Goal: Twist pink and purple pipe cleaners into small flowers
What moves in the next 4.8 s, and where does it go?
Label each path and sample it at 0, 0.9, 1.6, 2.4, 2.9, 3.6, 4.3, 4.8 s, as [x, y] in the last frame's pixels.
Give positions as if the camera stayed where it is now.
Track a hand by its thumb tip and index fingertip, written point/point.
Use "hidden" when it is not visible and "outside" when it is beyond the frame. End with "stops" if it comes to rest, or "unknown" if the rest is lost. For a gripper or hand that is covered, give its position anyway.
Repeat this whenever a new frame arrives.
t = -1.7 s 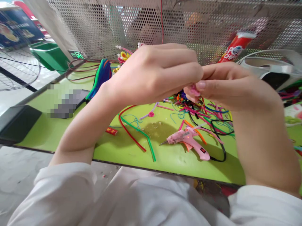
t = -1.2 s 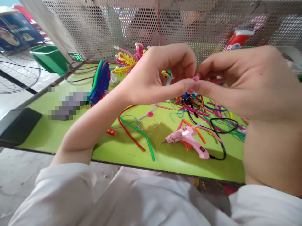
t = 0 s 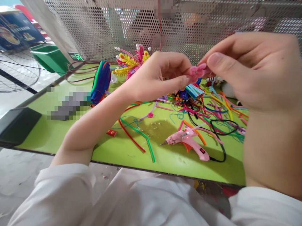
pink pipe cleaner flower: [198, 72] [198, 69] [192, 81] [185, 57] [191, 63] [190, 64] [191, 63] [193, 60]
left hand: [199, 84]/[189, 85] [195, 70]/[198, 63] [189, 77]/[186, 75] [174, 71]/[172, 66] [182, 76]/[179, 67] [177, 74]/[183, 72] [195, 71]/[187, 70] [189, 65]/[179, 73]
right hand: [205, 59]/[198, 68] [196, 64]/[198, 71] [187, 74]/[189, 72] [181, 53]/[180, 70] [181, 65]/[188, 66] [186, 70]/[188, 65] [191, 60]/[191, 60] [188, 65]/[191, 63]

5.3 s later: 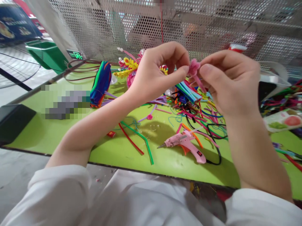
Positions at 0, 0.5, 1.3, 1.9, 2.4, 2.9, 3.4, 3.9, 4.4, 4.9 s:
pink pipe cleaner flower: [194, 68] [197, 78] [207, 88] [205, 88] [202, 79] [200, 82] [204, 69] [199, 78] [202, 82] [188, 80]
left hand: [194, 69]/[183, 74] [190, 79]/[188, 80] [201, 89]/[196, 93] [201, 86]/[191, 93] [207, 84]/[195, 87] [202, 74]/[192, 83] [203, 77]/[197, 78] [194, 78]/[193, 80] [192, 86]/[191, 87] [193, 82]/[182, 86]
right hand: [193, 71]/[196, 69] [194, 79]/[196, 78] [203, 88]/[207, 92] [196, 93]/[207, 92] [198, 77]/[201, 85] [195, 84]/[201, 81] [208, 63]/[204, 62] [191, 82]/[196, 83] [191, 91]/[201, 90] [189, 86]/[190, 87]

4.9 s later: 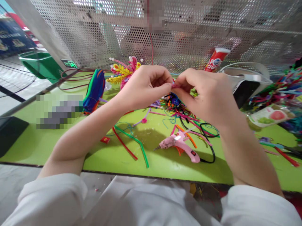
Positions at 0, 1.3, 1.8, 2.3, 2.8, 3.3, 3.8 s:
pink pipe cleaner flower: [173, 84] [175, 80] [179, 77] [174, 81] [178, 84] [181, 81] [176, 87]
left hand: [177, 86]/[168, 90] [174, 86]/[171, 85] [182, 85]/[176, 82] [173, 74]/[175, 72] [186, 78]/[171, 84] [174, 87]/[173, 83] [167, 93]/[170, 87]
right hand: [174, 89]/[175, 91] [168, 81]/[177, 84] [174, 78]/[180, 82] [175, 81]/[173, 85] [173, 81]/[181, 89] [176, 77]/[184, 87] [166, 88]/[174, 91]

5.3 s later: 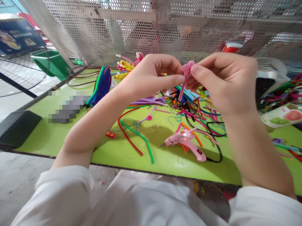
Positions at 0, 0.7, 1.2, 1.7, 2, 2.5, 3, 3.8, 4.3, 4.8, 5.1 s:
pink pipe cleaner flower: [188, 69] [190, 65] [190, 77] [187, 80] [189, 77] [185, 76] [184, 73] stops
left hand: [190, 79]/[184, 80] [182, 70]/[183, 73] [179, 85]/[187, 80] [175, 88]/[184, 84] [176, 85]/[185, 79] [175, 82]/[181, 76] [172, 82]/[181, 76] [186, 78]/[183, 82] [185, 78]/[181, 80] [185, 75]/[181, 77] [186, 69]/[183, 74]
right hand: [188, 69]/[187, 75] [190, 65]/[194, 72] [180, 83]/[187, 87] [181, 83]/[193, 86] [180, 78]/[198, 84] [181, 76]/[188, 78] [183, 66]/[183, 88] [188, 78]/[186, 88] [187, 69]/[187, 83] stops

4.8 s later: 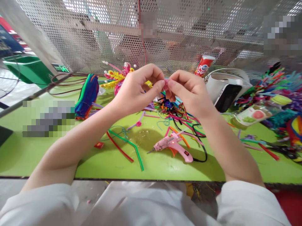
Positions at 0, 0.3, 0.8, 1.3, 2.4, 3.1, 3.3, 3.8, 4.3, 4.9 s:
pink pipe cleaner flower: [166, 83] [166, 83] [165, 81] [165, 80] [164, 86] [168, 90] [168, 93] [169, 92] [172, 75] [168, 78]
left hand: [165, 85]/[163, 86] [166, 79]/[164, 83] [168, 82]/[165, 82] [165, 81]/[162, 85] [164, 86]/[160, 89] [166, 93]/[164, 92] [165, 95]/[162, 94] [168, 89]/[164, 92] [168, 73]/[165, 80] [171, 78]/[166, 78]
right hand: [164, 80]/[168, 91] [165, 80]/[168, 90] [168, 79]/[168, 85] [161, 80]/[167, 86] unknown

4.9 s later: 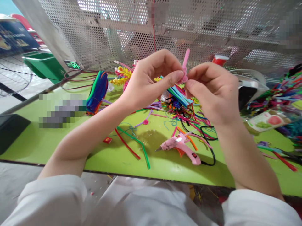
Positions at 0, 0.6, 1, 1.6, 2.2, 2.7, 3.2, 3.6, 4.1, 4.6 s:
pink pipe cleaner flower: [184, 77] [183, 81] [181, 83] [174, 108] [164, 130] [163, 131] [161, 134] [162, 140] [162, 145] [161, 144]
left hand: [189, 77]/[181, 77] [186, 82]/[181, 83] [186, 72]/[180, 79] [170, 110]/[171, 107] [166, 134]/[160, 136] [166, 130]/[159, 132] [166, 129]/[161, 134] [170, 136]/[160, 141] [169, 136]/[160, 144] [166, 136]/[157, 143]
right hand: [182, 83]/[186, 85] [179, 85]/[182, 87] [180, 81]/[183, 85] [174, 108]/[176, 110] [163, 132]/[162, 133] [167, 129]/[164, 134] [163, 134]/[163, 137] [165, 138]/[165, 141] [165, 140]/[166, 144] [166, 143]/[165, 149]

